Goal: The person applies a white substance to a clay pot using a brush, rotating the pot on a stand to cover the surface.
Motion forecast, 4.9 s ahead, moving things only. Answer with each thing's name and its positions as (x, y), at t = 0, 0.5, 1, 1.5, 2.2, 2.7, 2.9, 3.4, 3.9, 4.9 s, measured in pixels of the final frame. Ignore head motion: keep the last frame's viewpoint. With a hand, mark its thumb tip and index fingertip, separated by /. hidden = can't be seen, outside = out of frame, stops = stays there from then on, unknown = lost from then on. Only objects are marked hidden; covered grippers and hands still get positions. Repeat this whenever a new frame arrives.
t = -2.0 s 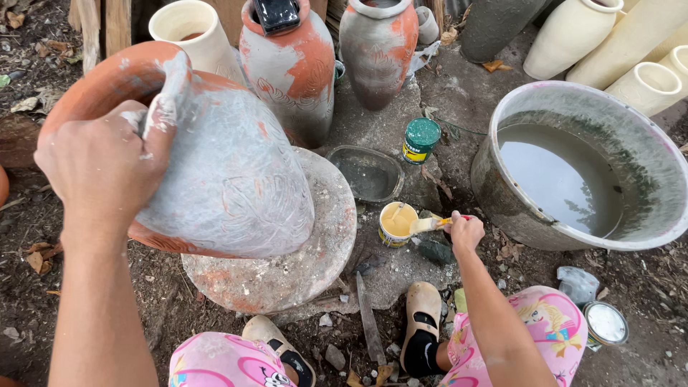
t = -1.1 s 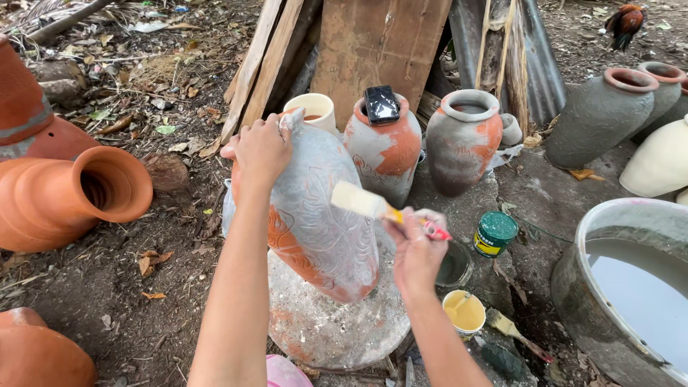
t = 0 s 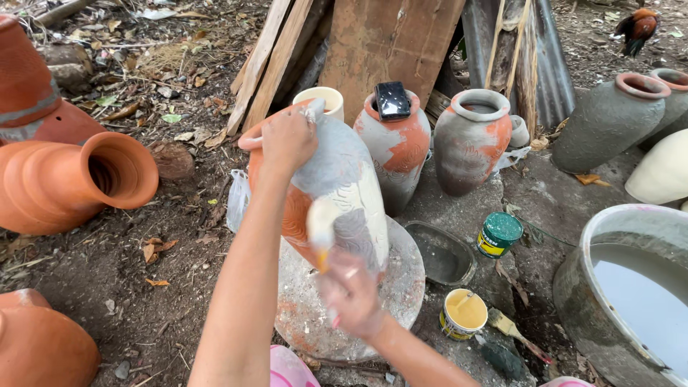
carved terracotta pot with partial white coating: (323, 193) (320, 201) (331, 202) (329, 200) (331, 202) (324, 207) (322, 208) (325, 205) (332, 209) (324, 204)
paintbrush with yellow and red handle: (323, 256) (365, 224) (431, 165) (407, 151) (411, 131) (384, 143) (355, 156) (378, 156) (411, 158) (383, 215)
left hand: (311, 119)/(301, 119) (304, 128)/(295, 125) (316, 133)/(301, 140) (299, 120)/(309, 130) (284, 107)/(305, 137) (261, 112)/(286, 146) (263, 115)/(285, 145) (267, 110)/(282, 124) (286, 111)/(303, 142) (267, 114)/(284, 138)
right hand: (327, 274)/(331, 270) (362, 237)/(367, 236) (434, 163)/(441, 166) (418, 149)/(424, 145) (415, 134)/(429, 136) (396, 142)/(406, 145) (360, 168)/(364, 165) (388, 167)/(390, 171) (418, 164)/(425, 163) (390, 221)/(408, 215)

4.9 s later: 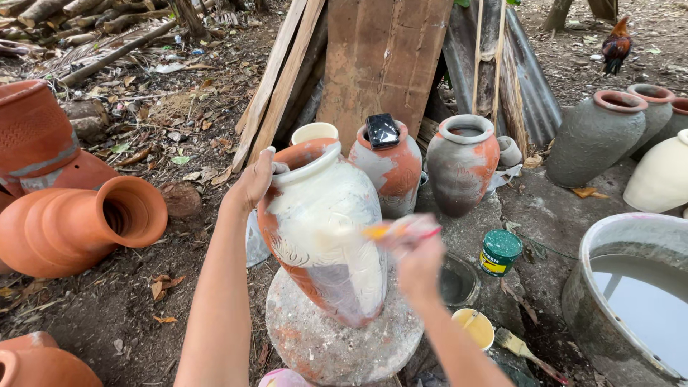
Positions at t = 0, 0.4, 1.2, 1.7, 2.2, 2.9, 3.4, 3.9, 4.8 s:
carved terracotta pot with partial white coating: (325, 228) (326, 220) (335, 218) (335, 216) (337, 218) (336, 219) (337, 218) (333, 219) (327, 217)
paintbrush with yellow and red handle: (376, 232) (366, 329) (377, 264) (378, 259) (378, 261) (381, 290) (376, 273) (387, 301) (392, 294)
left hand: (270, 149)/(286, 169) (283, 140)/(292, 158) (298, 140)/(304, 157) (301, 142)/(305, 163) (302, 141)/(307, 164) (302, 140)/(307, 161) (302, 142)/(306, 165) (298, 141)/(302, 159) (277, 142)/(285, 159)
right hand: (384, 238)/(399, 231) (368, 349)/(365, 348) (388, 280)/(385, 271) (383, 271)/(389, 266) (379, 280)/(389, 269) (388, 290)/(390, 283) (382, 285)/(389, 276) (393, 317)/(393, 309) (398, 304)/(400, 299)

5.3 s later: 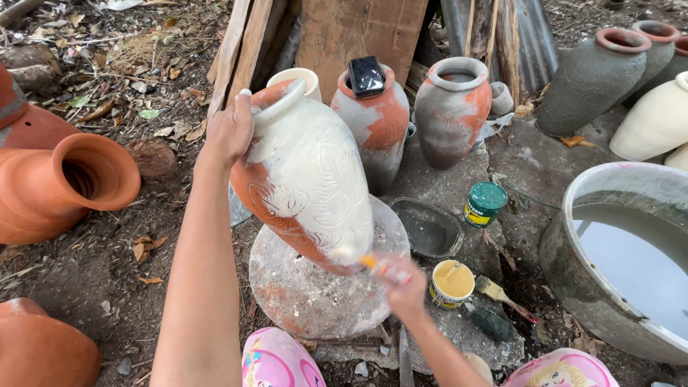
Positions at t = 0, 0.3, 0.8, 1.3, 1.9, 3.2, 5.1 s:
carved terracotta pot with partial white coating: (304, 177) (302, 177) (299, 186) (295, 184) (298, 187) (302, 193) hidden
paintbrush with yellow and red handle: (370, 261) (384, 265) (390, 177) (384, 206) (394, 218) (376, 199) (485, 277)
left hand: (240, 91)/(241, 111) (233, 92)/(240, 112) (225, 104)/(233, 121) (209, 111)/(229, 124) (218, 113)/(239, 129) (224, 99)/(247, 130) unknown
right hand: (374, 266)/(375, 264) (388, 275)/(394, 269) (411, 176)/(409, 177) (390, 192)/(397, 204) (402, 207)/(406, 214) (383, 224)/(388, 211) (494, 267)/(501, 275)

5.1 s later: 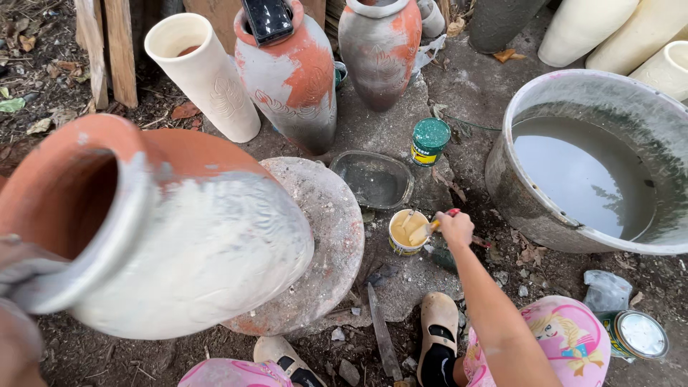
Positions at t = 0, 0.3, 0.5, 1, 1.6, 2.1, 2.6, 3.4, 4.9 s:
carved terracotta pot with partial white coating: hidden (235, 247) (251, 219) (224, 198) (208, 206) (210, 209) (211, 212) (217, 203) (217, 194)
paintbrush with yellow and red handle: (432, 226) (444, 224) (448, 222) (449, 221) (299, 96) (228, 122) (159, 224) (336, 150) (312, 245)
right hand: (439, 215)/(447, 220) (450, 215)/(459, 220) (453, 212)/(463, 217) (471, 216)/(458, 218) (306, 81)/(304, 81) (246, 128)/(243, 129) (192, 234)/(198, 228) (340, 167)/(346, 165) (321, 243)/(321, 231)

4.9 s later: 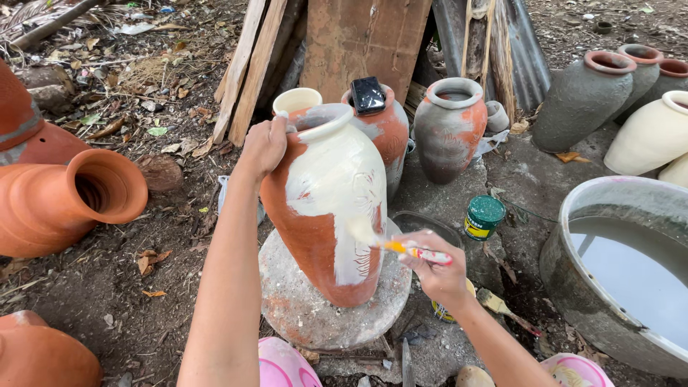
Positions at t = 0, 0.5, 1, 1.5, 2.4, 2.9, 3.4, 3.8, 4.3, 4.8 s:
carved terracotta pot with partial white coating: (326, 202) (325, 204) (325, 205) (322, 207) (318, 205) (313, 207) (303, 210) (304, 209) stops
paintbrush with yellow and red handle: (398, 247) (416, 234) (391, 277) (361, 295) (412, 238) (396, 243) (381, 252) (355, 301) (354, 297) (363, 255)
left hand: (281, 115)/(290, 138) (275, 110)/(292, 140) (273, 115)/(287, 141) (269, 116)/(284, 144) (259, 115)/(276, 144) (248, 118)/(265, 143) (230, 129)/(247, 153) (232, 128)/(249, 152) (239, 124)/(256, 148) (242, 123)/(261, 150)
right hand: (405, 247)/(406, 238) (418, 249)/(421, 240) (398, 276)/(402, 266) (377, 295)/(375, 284) (420, 241)/(424, 234) (403, 245)/(407, 238) (390, 254)/(396, 246) (364, 305)/(367, 292) (362, 308)/(360, 297) (362, 274)/(363, 260)

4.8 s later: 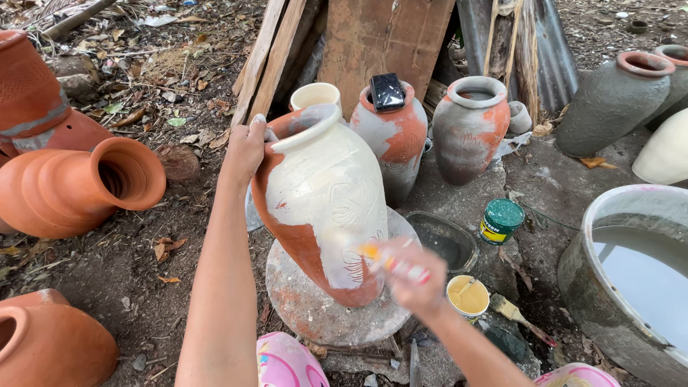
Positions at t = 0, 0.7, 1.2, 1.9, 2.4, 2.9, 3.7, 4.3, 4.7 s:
carved terracotta pot with partial white coating: (323, 204) (326, 204) (316, 194) (309, 189) (312, 193) (320, 197) (320, 194) (312, 196) (309, 198)
paintbrush with yellow and red handle: (376, 255) (368, 273) (489, 261) (493, 288) (506, 293) (478, 282) (410, 253) (422, 274) (398, 266)
left hand: (260, 117)/(277, 144) (265, 116)/(281, 139) (237, 136)/(250, 152) (231, 140)/(255, 161) (233, 142)/(253, 161) (239, 132)/(251, 152) (240, 124)/(260, 146) (231, 128)/(245, 149) (222, 134)/(233, 152)
right hand: (375, 274)/(376, 260) (384, 286)/(383, 275) (488, 249)/(498, 254) (499, 280)/(502, 288) (513, 285)/(522, 293) (495, 282)/(487, 283) (428, 254)/(435, 259) (431, 265)/(434, 264) (405, 273)/(412, 270)

